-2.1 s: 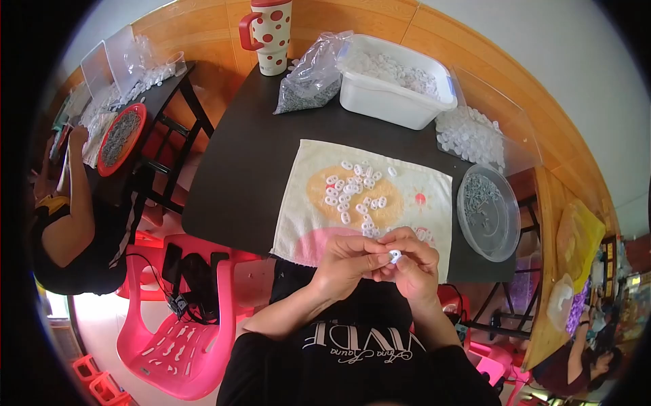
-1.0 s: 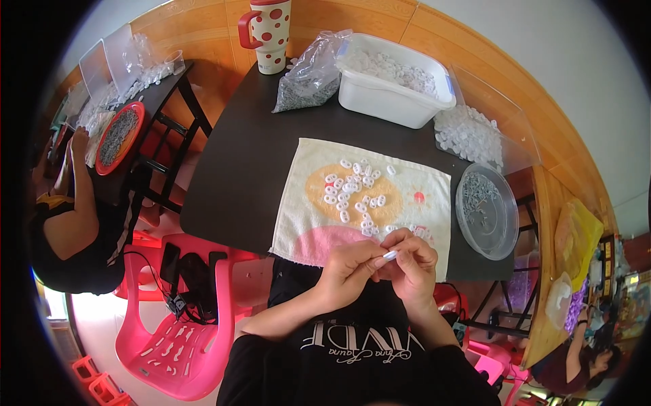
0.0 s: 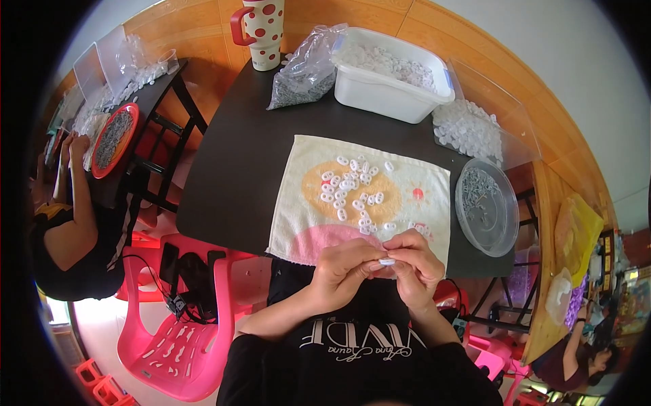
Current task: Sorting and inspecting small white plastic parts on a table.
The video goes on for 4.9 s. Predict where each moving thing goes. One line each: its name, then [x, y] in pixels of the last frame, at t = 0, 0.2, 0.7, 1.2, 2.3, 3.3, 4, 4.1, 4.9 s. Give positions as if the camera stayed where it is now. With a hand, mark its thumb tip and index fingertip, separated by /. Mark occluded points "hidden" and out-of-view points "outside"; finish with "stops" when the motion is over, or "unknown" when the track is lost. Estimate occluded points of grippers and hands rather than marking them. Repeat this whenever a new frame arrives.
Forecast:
left hand: [378, 261]/[386, 254] [377, 260]/[385, 253] [300, 190]/[303, 188] [287, 57]/[288, 55] [329, 222]/[339, 209] [355, 245]/[370, 234] [383, 248]/[388, 245] [383, 249]/[388, 246] [388, 255]/[393, 253]
right hand: [389, 259]/[389, 252] [387, 257]/[388, 250] [389, 244]/[389, 240] [389, 244]/[387, 236] [376, 237]/[376, 231] [400, 263]/[399, 255] [489, 216]/[489, 208] [486, 214]/[486, 206] [483, 215]/[483, 209]

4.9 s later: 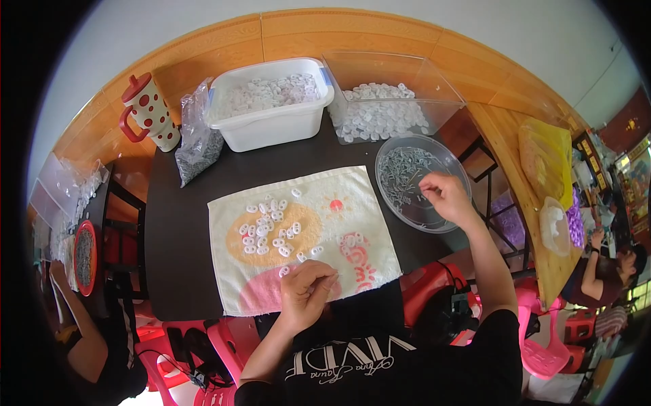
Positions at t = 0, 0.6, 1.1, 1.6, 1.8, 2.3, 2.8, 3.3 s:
left hand: [331, 277]/[333, 275] [330, 276]/[333, 274] [330, 274]/[329, 263] [333, 276]/[330, 259] [333, 277]/[329, 259] [332, 276]/[326, 257] [332, 277]/[327, 261] [290, 292]/[288, 287]
right hand: [426, 191]/[423, 186] [419, 190]/[412, 187] [380, 234]/[377, 234] [340, 265]/[341, 264] [338, 267]/[340, 266] [337, 269]/[338, 264] [339, 263]/[327, 263] [312, 247]/[306, 243]

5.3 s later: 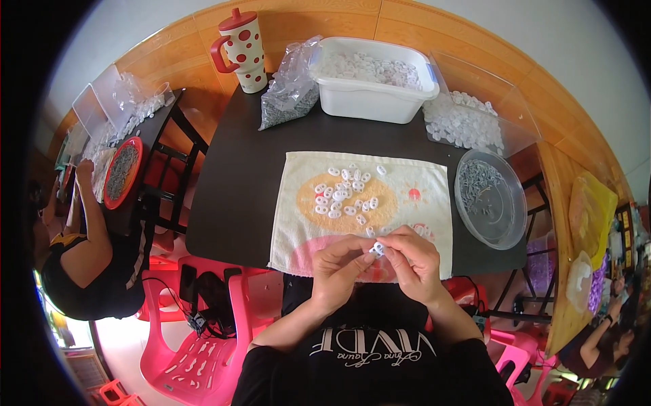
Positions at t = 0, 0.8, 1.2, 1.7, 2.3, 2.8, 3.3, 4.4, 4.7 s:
white oval plastic shell: [378, 248] [373, 253] [376, 251] [379, 249] [384, 245] [377, 256] [500, 98] hidden hidden
white oval plastic shell: [350, 239] [350, 239] [350, 239] [350, 239] [350, 239] [350, 239] [350, 239] [369, 261] [354, 252]
left hand: [371, 257]/[373, 241] [364, 257]/[372, 237] [360, 264]/[369, 254] [354, 271]/[367, 261] [372, 258]/[379, 236] [369, 259]/[376, 246] [370, 277]/[375, 266] [364, 264]/[369, 252] [352, 256]/[357, 242]
right hand: [387, 249]/[380, 239] [388, 257]/[380, 249] [381, 272]/[378, 264] [381, 283]/[378, 271] [390, 250]/[388, 244] [385, 257]/[383, 254] [509, 117]/[506, 115] [384, 256]/[382, 251] [379, 238]/[371, 229]

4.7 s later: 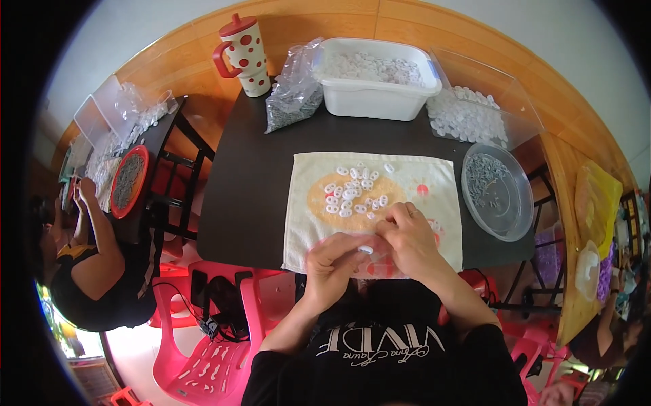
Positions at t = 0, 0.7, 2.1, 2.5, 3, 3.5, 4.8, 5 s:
white oval plastic shell: [365, 249] [380, 239] hidden hidden hidden hidden [369, 234] [375, 234]
small white plastic insert: [387, 231] [402, 240] [403, 250] [396, 240] [397, 239] [391, 234] [348, 251] [343, 242]
left hand: [363, 253]/[368, 239] [377, 246]/[382, 234] [393, 255]/[395, 250] [385, 247]/[391, 237] [392, 247]/[396, 234] [383, 239]/[388, 227] [349, 260]/[347, 244] [341, 250]/[341, 234]
right hand: [389, 234]/[381, 225] [406, 243]/[405, 240] [483, 194]/[480, 188] [488, 194]/[487, 191] [461, 218]/[462, 215] [402, 239]/[403, 235] [397, 246]/[395, 231] [385, 242]/[375, 226]

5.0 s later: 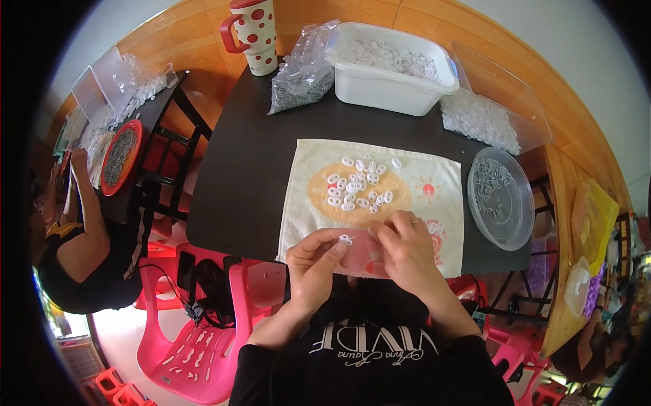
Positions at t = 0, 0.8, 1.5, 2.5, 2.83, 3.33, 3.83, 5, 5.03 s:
white oval plastic shell: [379, 233] [404, 236] [398, 245] [400, 248] [398, 258] [401, 264] [401, 258] [397, 252] [397, 252]
small white plastic insert: [346, 240] [386, 243] [390, 247] hidden hidden hidden hidden hidden hidden
left hand: [342, 246]/[344, 230] [380, 249]/[385, 237] [387, 255]/[393, 241] [384, 249]/[391, 238] [385, 250]/[388, 244] [389, 260]/[391, 254] [388, 256]/[395, 247] stops
right hand: [387, 241]/[379, 224] [407, 239]/[404, 226] [406, 247]/[399, 237] [400, 257]/[398, 239] [398, 263]/[397, 245] [399, 269]/[400, 249] [400, 266]/[410, 244] [399, 260]/[401, 242] [398, 260]/[401, 242]

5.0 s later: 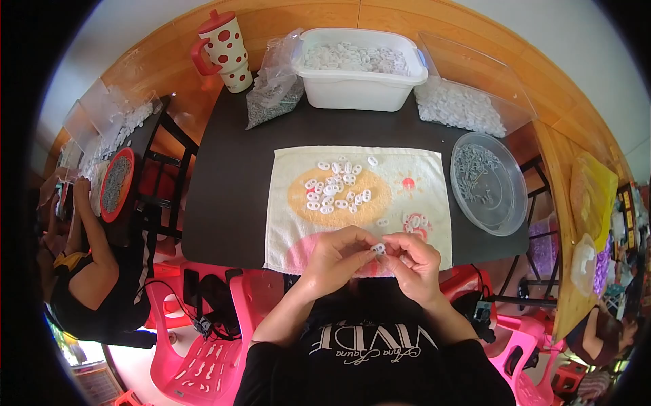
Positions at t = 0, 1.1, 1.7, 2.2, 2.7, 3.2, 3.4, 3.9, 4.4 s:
white oval plastic shell: [379, 249] [377, 252] hidden hidden [380, 249] [386, 256] [416, 221] hidden hidden
left hand: [371, 254]/[376, 245] [371, 258]/[377, 246] [359, 266]/[370, 257] [354, 272]/[366, 261] [372, 259]/[381, 242] [385, 263]/[393, 249] [383, 261]/[385, 240] [374, 255]/[374, 243] [350, 239]/[353, 229]
right hand: [384, 257]/[384, 239] [385, 257]/[384, 244] [381, 270]/[382, 266] [379, 277]/[383, 272] [387, 250]/[390, 250] [394, 256]/[396, 255] [435, 214]/[436, 213] [392, 165]/[392, 163] [363, 223]/[367, 218]

